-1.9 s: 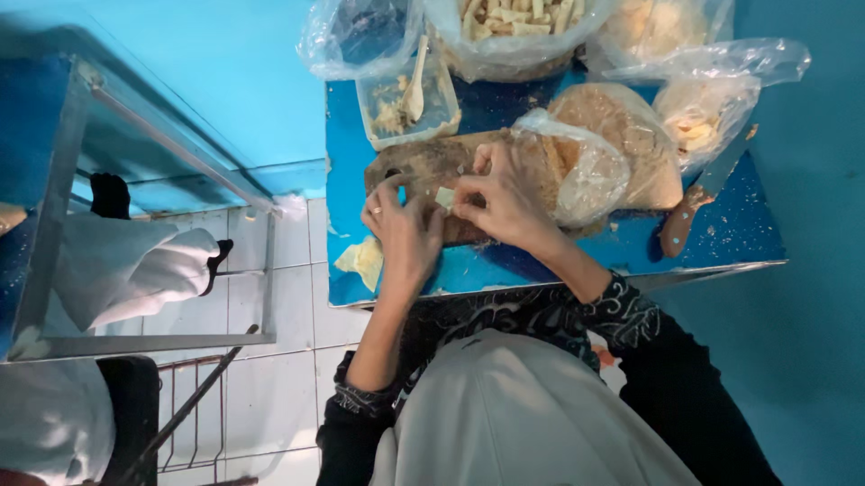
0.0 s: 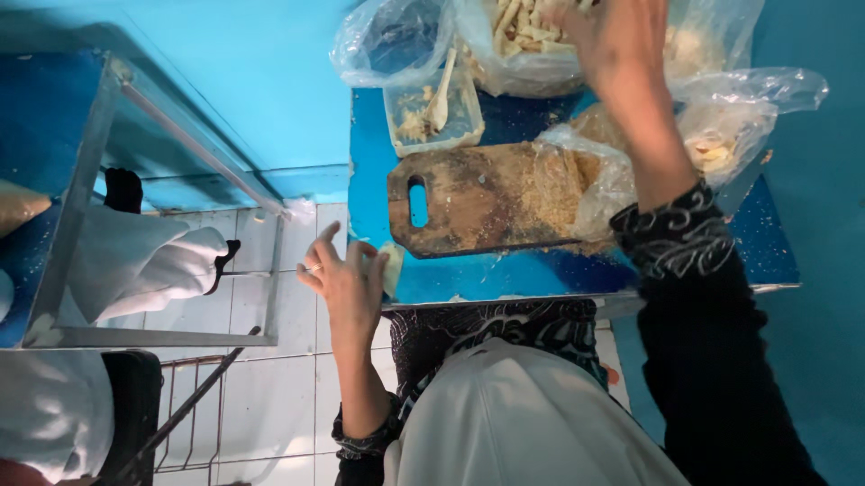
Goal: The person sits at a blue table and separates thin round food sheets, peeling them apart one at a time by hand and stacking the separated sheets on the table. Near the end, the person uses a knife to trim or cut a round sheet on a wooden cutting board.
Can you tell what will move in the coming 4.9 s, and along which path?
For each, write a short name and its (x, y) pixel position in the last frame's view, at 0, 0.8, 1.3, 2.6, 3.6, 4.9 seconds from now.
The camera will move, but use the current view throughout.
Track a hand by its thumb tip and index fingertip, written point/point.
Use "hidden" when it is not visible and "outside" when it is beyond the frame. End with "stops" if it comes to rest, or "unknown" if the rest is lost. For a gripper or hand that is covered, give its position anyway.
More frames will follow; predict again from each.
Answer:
torn scrap of pale yellow sheet: (391, 266) (459, 235) (461, 234) (448, 246) (691, 156) hidden
left hand: (387, 255)/(373, 253) (435, 239)/(427, 230) (463, 246)/(461, 248) (415, 249)/(439, 238) (446, 262)/(448, 254) (330, 274)/(330, 268)
right hand: (561, 16)/outside (477, 221)/(472, 185) (475, 225)/(473, 195) (468, 263)/(476, 221) (700, 179)/(722, 147) unknown

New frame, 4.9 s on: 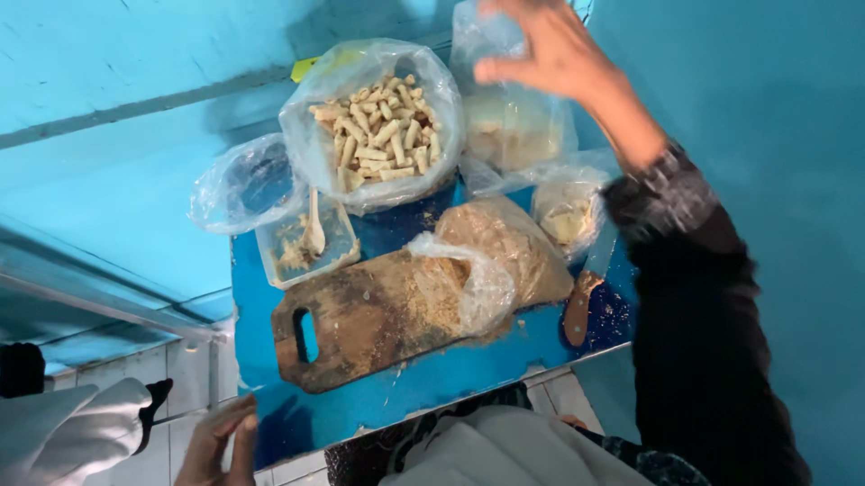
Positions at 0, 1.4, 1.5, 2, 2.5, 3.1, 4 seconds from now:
large clear plastic bag of round sheets: (511, 101) (522, 80) (525, 76) (534, 74) (535, 86) (534, 81) (509, 146)
stack of ragged round yellow sheets: (511, 128) (511, 128) (511, 128) (516, 140) (512, 161) (518, 124) (568, 66)
left hand: (252, 409)/(251, 402) (489, 98)/(499, 56) (491, 87)/(499, 45) (474, 56)/(465, 18) (492, 73)/(491, 47) (478, 37)/(475, 26) (488, 62)/(482, 30)

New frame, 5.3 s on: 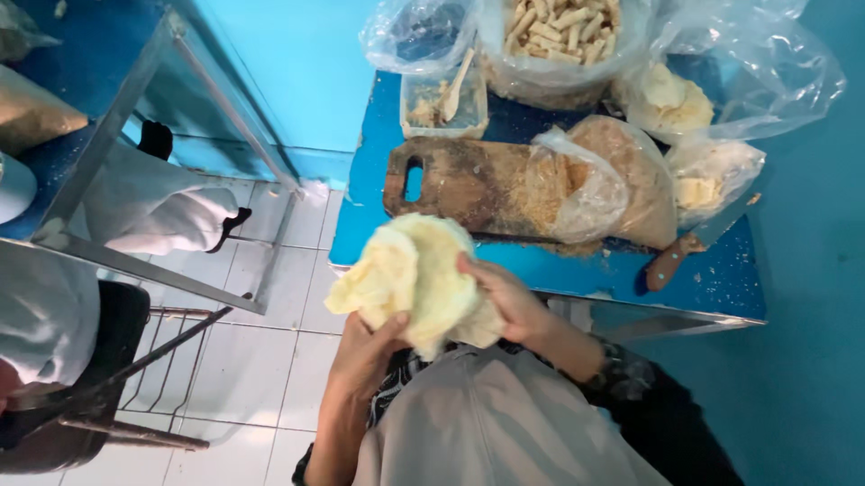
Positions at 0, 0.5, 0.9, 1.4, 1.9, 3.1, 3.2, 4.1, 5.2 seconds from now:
stack of ragged round yellow sheets: (416, 281) (419, 216) (420, 231) (383, 207) (368, 216) (301, 215) (315, 192) (307, 202) (308, 213)
knife with wooden handle: (696, 240) (696, 240) (696, 240) (696, 240) (696, 240) (696, 240) (701, 246) (494, 230) (532, 242)
left hand: (404, 310)/(399, 275) (435, 256)/(427, 230) (421, 250)/(402, 221) (387, 244)/(384, 215) (357, 247)/(343, 214) (312, 240)/(297, 215) (325, 225)/(313, 200) (324, 229)/(306, 204) (322, 242)/(301, 219)
right hand: (466, 256)/(436, 262) (481, 189)/(449, 180) (484, 182)/(453, 150) (412, 233)/(410, 181) (439, 251)/(431, 216) (644, 279)/(705, 256) (651, 288)/(705, 261) (501, 288)/(506, 256) (549, 279)/(551, 250)

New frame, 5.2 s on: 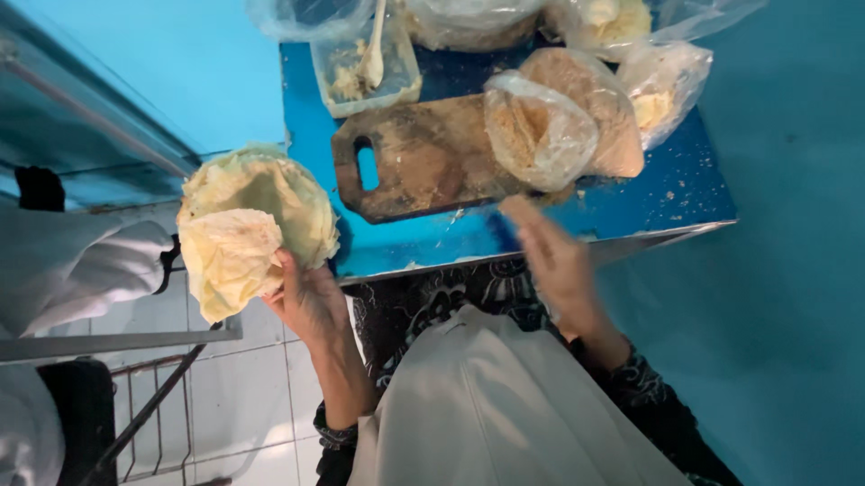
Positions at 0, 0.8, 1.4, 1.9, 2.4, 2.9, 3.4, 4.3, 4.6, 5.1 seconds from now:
stack of ragged round yellow sheets: (255, 227) (255, 234) (254, 215) (278, 198) (258, 209) (242, 225) (244, 219) (261, 213) (261, 214) (312, 191)
knife with wooden handle: (511, 205) (521, 176) (481, 262) (625, 263) (653, 245) (659, 207) (693, 173) (674, 159) stops
left hand: (283, 254)/(250, 235) (282, 259)/(251, 241) (283, 243)/(256, 222) (303, 229)/(274, 207) (287, 238)/(264, 214) (273, 249)/(248, 226) (273, 250)/(249, 226) (282, 249)/(245, 227) (284, 248)/(249, 226) (325, 228)/(299, 196)
right hand: (527, 228)/(521, 198) (529, 217)/(521, 189) (541, 299)/(526, 267) (663, 310)/(654, 282) (705, 293)/(697, 266) (669, 245)/(677, 225) (668, 212)/(689, 188) (650, 197)/(679, 179) (659, 195)/(685, 176) (595, 178)/(601, 137)

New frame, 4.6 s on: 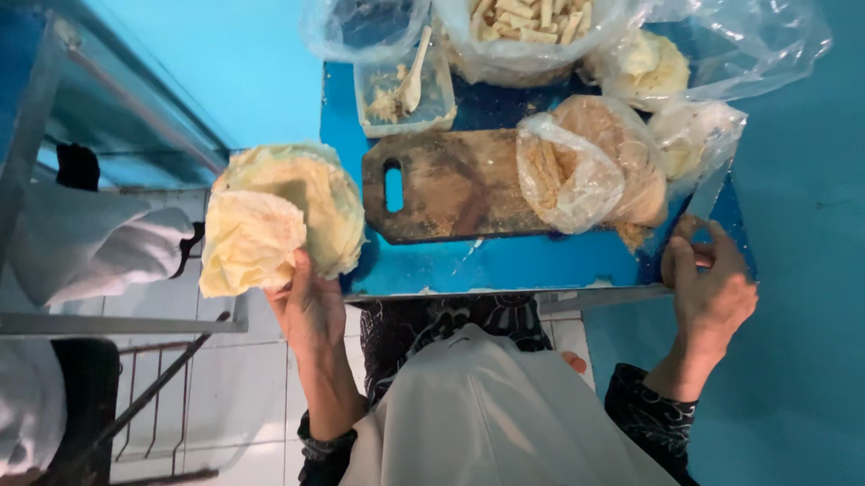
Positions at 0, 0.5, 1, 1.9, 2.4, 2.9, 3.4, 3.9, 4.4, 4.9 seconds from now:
stack of ragged round yellow sheets: (284, 219) (329, 203) (301, 216) (346, 217) (394, 205) (230, 242) (238, 247) (265, 248) (251, 276) (327, 259)
thin stack of round yellow sheets: hidden hidden hidden hidden (459, 175) (428, 187) (406, 258) (453, 262) (380, 202) (519, 122)
left hand: (301, 255)/(270, 229) (343, 239)/(322, 204) (330, 209)/(299, 163) (383, 207)/(383, 192) (389, 204)/(390, 192) (210, 258)/(208, 239) (214, 272)/(207, 251) (242, 265)/(232, 245) (227, 291)/(221, 269) (290, 252)/(291, 242)
right hand: (679, 244)/(707, 228) (616, 224)/(626, 184) (392, 188)/(371, 150) (404, 236)/(407, 159) (458, 175)/(450, 171) (461, 166)/(451, 151) (450, 239)/(412, 216) (488, 235)/(447, 217) (378, 163)/(361, 160) (530, 94)/(507, 86)

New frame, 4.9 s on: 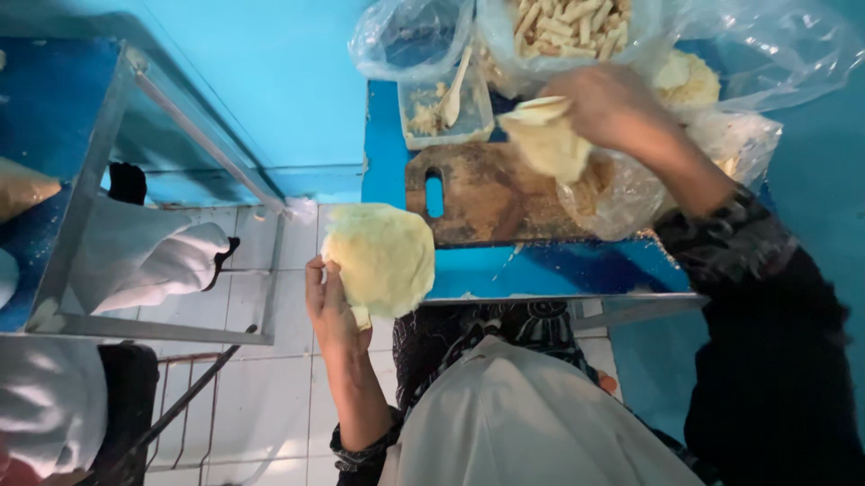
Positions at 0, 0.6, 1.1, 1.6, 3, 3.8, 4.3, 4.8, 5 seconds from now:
thin stack of round yellow sheets: (547, 138) (529, 192) (528, 207) (397, 232) (459, 220) (464, 242) (474, 241) (464, 246) (474, 241)
left hand: (324, 262)/(325, 253) (351, 260)/(318, 239) (363, 266)/(348, 245) (334, 251)/(382, 210) (427, 251)/(458, 231) (443, 264)/(464, 225) (478, 275)/(465, 213) (449, 273)/(449, 247) (460, 282)/(456, 256)
right hand: (559, 111)/(535, 104) (563, 166)/(551, 150) (556, 196)/(552, 184) (433, 284)/(424, 247) (464, 259)/(465, 255) (480, 257)/(476, 252) (481, 249)/(478, 250) (465, 259)/(466, 246) (473, 287)/(474, 268)

